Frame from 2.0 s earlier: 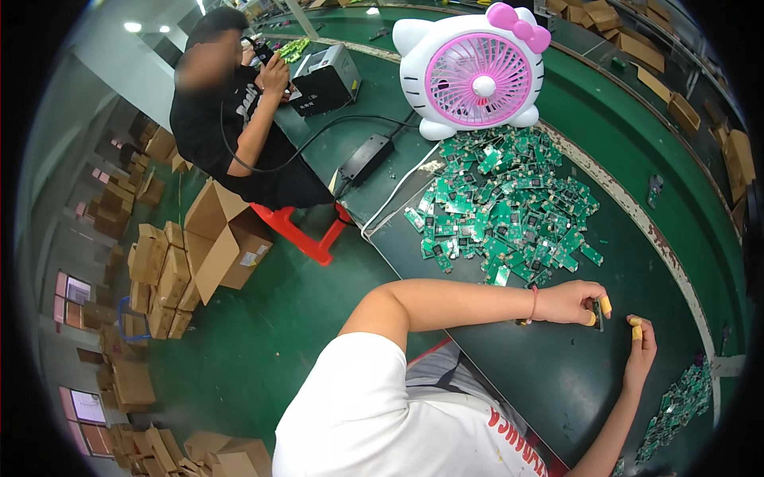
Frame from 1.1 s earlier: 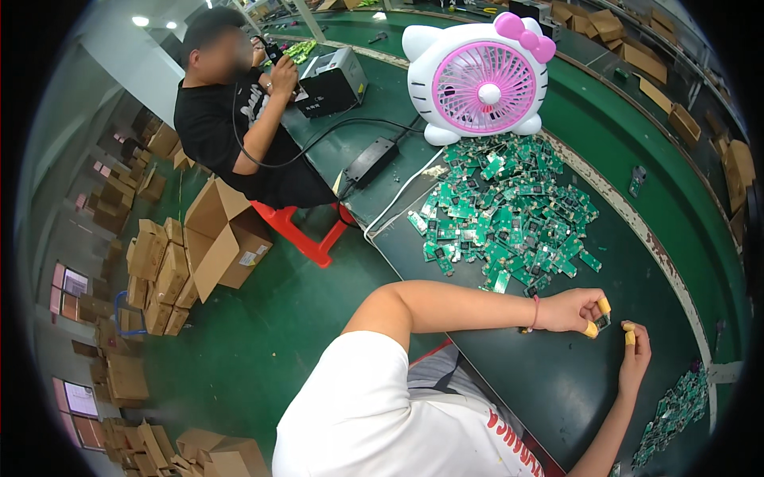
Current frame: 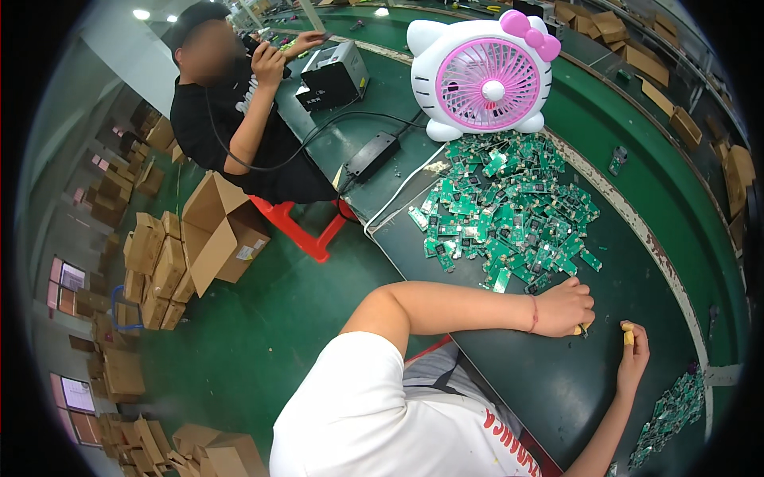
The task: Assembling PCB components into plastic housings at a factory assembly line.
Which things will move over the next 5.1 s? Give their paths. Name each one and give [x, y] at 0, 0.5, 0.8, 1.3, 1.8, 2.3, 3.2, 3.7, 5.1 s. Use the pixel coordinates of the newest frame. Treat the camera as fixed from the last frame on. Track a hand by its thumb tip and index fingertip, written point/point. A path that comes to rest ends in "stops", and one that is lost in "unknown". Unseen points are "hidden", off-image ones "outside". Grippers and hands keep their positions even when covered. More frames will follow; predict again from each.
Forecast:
small green circuit board: [584, 330] [603, 323] [607, 293] [598, 292] [596, 288] [598, 288] [581, 278] [572, 302] hidden
gray plastic housing with round head: hidden hidden hidden hidden hidden hidden [731, 340] [731, 340] [705, 287]
left hand: [575, 329]/[578, 326] [589, 327]/[590, 321] [598, 310]/[610, 284] [595, 305]/[605, 283] [594, 294]/[609, 283] [590, 297]/[607, 289] [579, 287]/[595, 283] [572, 309]/[586, 307] [561, 329]/[578, 328]
right hand: [628, 339]/[625, 329] [626, 345]/[623, 335] [626, 336]/[623, 325] [628, 344]/[624, 334] [629, 338]/[626, 329] [627, 339]/[625, 331] [618, 331]/[617, 322] [611, 334]/[612, 325] [700, 298]/[708, 288]

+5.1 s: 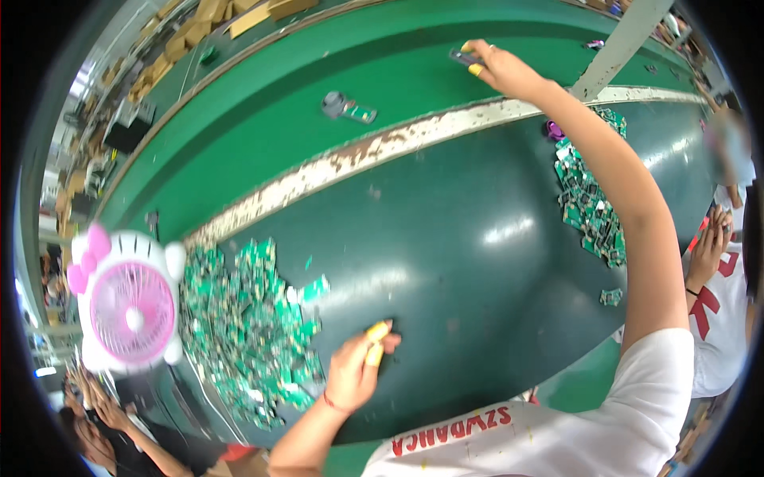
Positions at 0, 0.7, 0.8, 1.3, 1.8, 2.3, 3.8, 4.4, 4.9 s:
small green circuit board: hidden [362, 302] [365, 304] [356, 299] [365, 343] [364, 341] [395, 353] [395, 349] [394, 380]
gray plastic housing with round head: [466, 57] [390, 325] [391, 331] [410, 372] [408, 394] [410, 400] [419, 412] [414, 414] [384, 422]
left hand: [378, 347]/[388, 325] [364, 315]/[374, 293] [366, 317]/[376, 295] [362, 318]/[369, 291] [375, 347]/[381, 327] [377, 348]/[384, 326] [385, 357]/[393, 330] [389, 355]/[390, 329] [401, 347]/[419, 361]
right hand: [475, 70]/[471, 50] [423, 294]/[408, 289] [421, 295]/[407, 291] [402, 313]/[397, 310] [403, 342]/[398, 343] [413, 351]/[404, 345] [424, 367]/[416, 354] [418, 366]/[412, 352] [405, 378]/[407, 380]

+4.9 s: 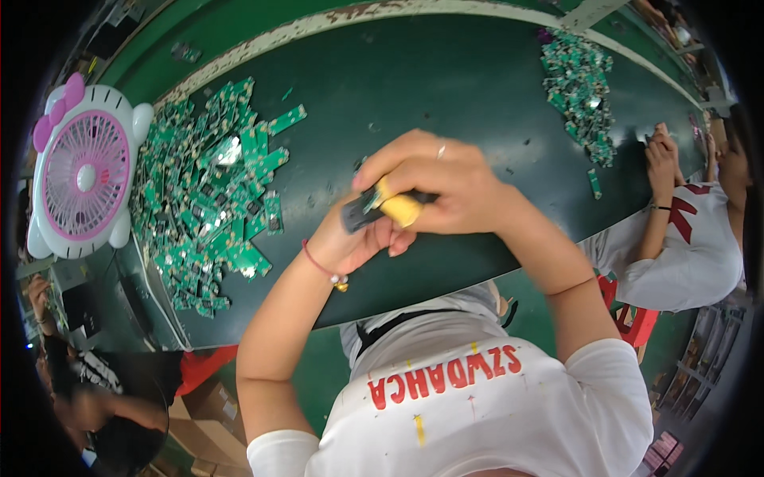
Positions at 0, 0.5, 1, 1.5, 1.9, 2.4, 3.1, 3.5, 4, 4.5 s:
small green circuit board: [374, 199] [368, 184] [387, 124] [389, 167] [386, 172] [383, 173] [304, 158] [216, 149] [274, 4] outside
gray plastic housing with round head: [368, 211] [389, 215] [385, 173] [364, 153] [366, 154] [363, 145] [313, 151] [153, 143] outside outside
left hand: [381, 176]/[400, 198] [381, 179]/[406, 189] [380, 157]/[375, 118] [361, 148]/[329, 97] [361, 149]/[336, 96] [347, 143]/[329, 98] [344, 165]/[307, 98] [352, 124]/[292, 98] [397, 153]/[359, 110] [409, 162]/[383, 115]
right hand: [387, 201]/[392, 195] [392, 188]/[385, 183] [408, 140]/[395, 120] [390, 159]/[380, 135] [387, 163]/[378, 137] [381, 169]/[370, 148] [368, 171]/[364, 150] [349, 53]/[344, 61] outside outside

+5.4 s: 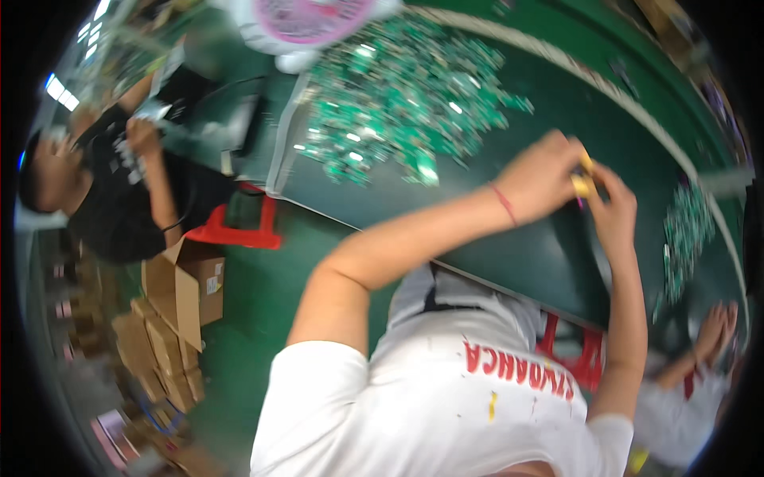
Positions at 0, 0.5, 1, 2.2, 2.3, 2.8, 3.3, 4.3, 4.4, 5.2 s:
small green circuit board: [517, 103] [535, 117] [588, 155] [604, 174] [604, 173] [620, 166] [621, 153] [605, 175] stops
gray and magenta plastic housing: [581, 191] [590, 199] [607, 196] [604, 198] [604, 196] [612, 192] [619, 178] [608, 161] [608, 161] [614, 145]
left hand: [584, 189]/[580, 168] [521, 118]/[535, 111] [567, 164]/[580, 154] [563, 178]/[595, 167] [564, 180]/[594, 168] [569, 182]/[580, 186] [577, 170]/[584, 161] [570, 152]/[574, 117] [568, 152]/[573, 117] [567, 170]/[549, 115]
right hand: [589, 189]/[590, 168] [581, 198]/[580, 190] [590, 195]/[589, 192] [594, 197]/[587, 192] [594, 190]/[590, 193] [600, 195]/[600, 187] [602, 178]/[601, 169] [579, 182]/[585, 162] [578, 181]/[585, 162] [573, 174]/[562, 172]

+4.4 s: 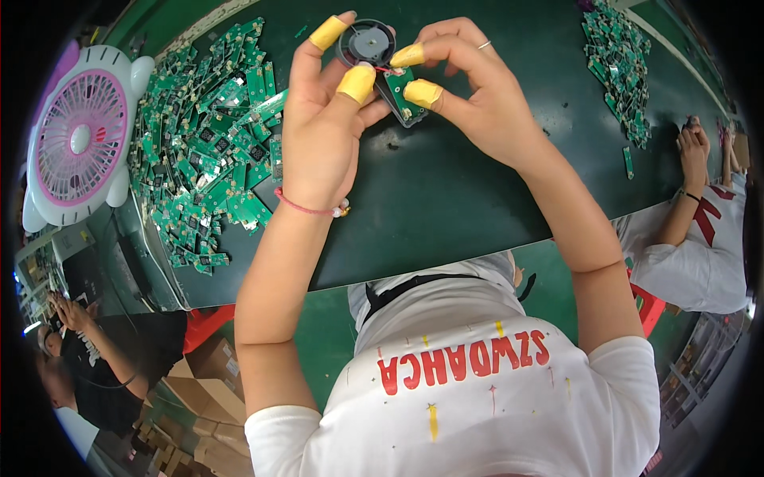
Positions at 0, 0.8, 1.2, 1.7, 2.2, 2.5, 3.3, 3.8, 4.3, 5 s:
small green circuit board: [405, 94] [412, 94] outside outside stops
gray and magenta plastic housing: [382, 72] [377, 29] outside outside stops
gray and magenta plastic housing: hidden outside outside outside [394, 12] [419, 94] [421, 114] [444, 108] [461, 142] [468, 153]
small green circuit board: hidden hidden hidden hidden hidden hidden [344, 134] [377, 60] [398, 83] [428, 86]
left hand: [367, 72]/[347, 21] [397, 85]/[331, 38] [375, 82]/[356, 47] [395, 97]/[381, 46] [362, 72]/[354, 41] [247, 25]/[258, 0] [336, 137]/[331, 108] [381, 70]/[376, 43] [408, 93]/[407, 59] [408, 105]/[430, 63]
right hand: [415, 93]/[404, 62] [409, 84]/[395, 90] outside outside [428, 15]/[417, 6] [447, 97]/[437, 90] [441, 105]/[429, 97] [449, 78]/[442, 80] [438, 92]/[436, 104] [450, 102]/[442, 114]

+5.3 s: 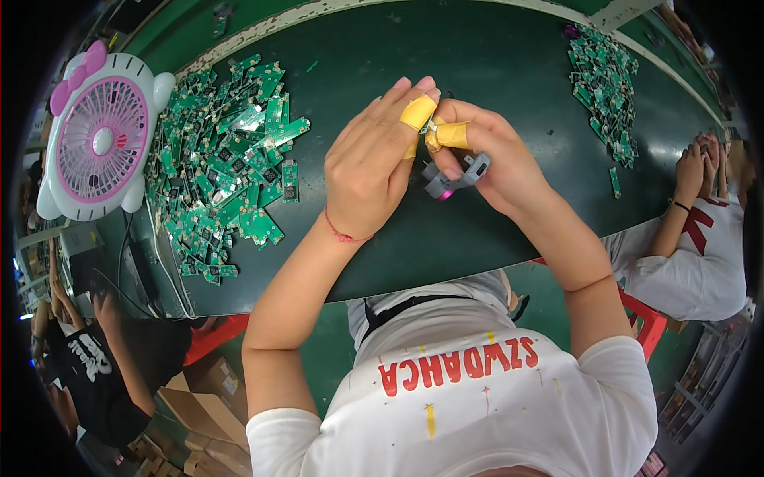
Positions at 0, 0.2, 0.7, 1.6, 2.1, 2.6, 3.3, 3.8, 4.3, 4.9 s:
gray and magenta plastic housing: [456, 178] [455, 176] [434, 164] [401, 113] [401, 110] [398, 110] [385, 93] outside outside outside
small green circuit board: [425, 125] [428, 127] [426, 105] [424, 136] [417, 137] [410, 139] [398, 126] outside outside outside
left hand: [407, 130]/[428, 95] [411, 142]/[429, 107] [417, 123]/[453, 150] [398, 110]/[378, 64] [386, 106]/[380, 65] [380, 103]/[372, 62] [392, 125]/[320, 77] unknown
right hand: [443, 128]/[432, 139] [447, 130]/[430, 141] [444, 136]/[444, 123] [426, 131]/[414, 101] [421, 129]/[411, 105] [416, 132]/[409, 107] [402, 126]/[389, 133] outside outside outside

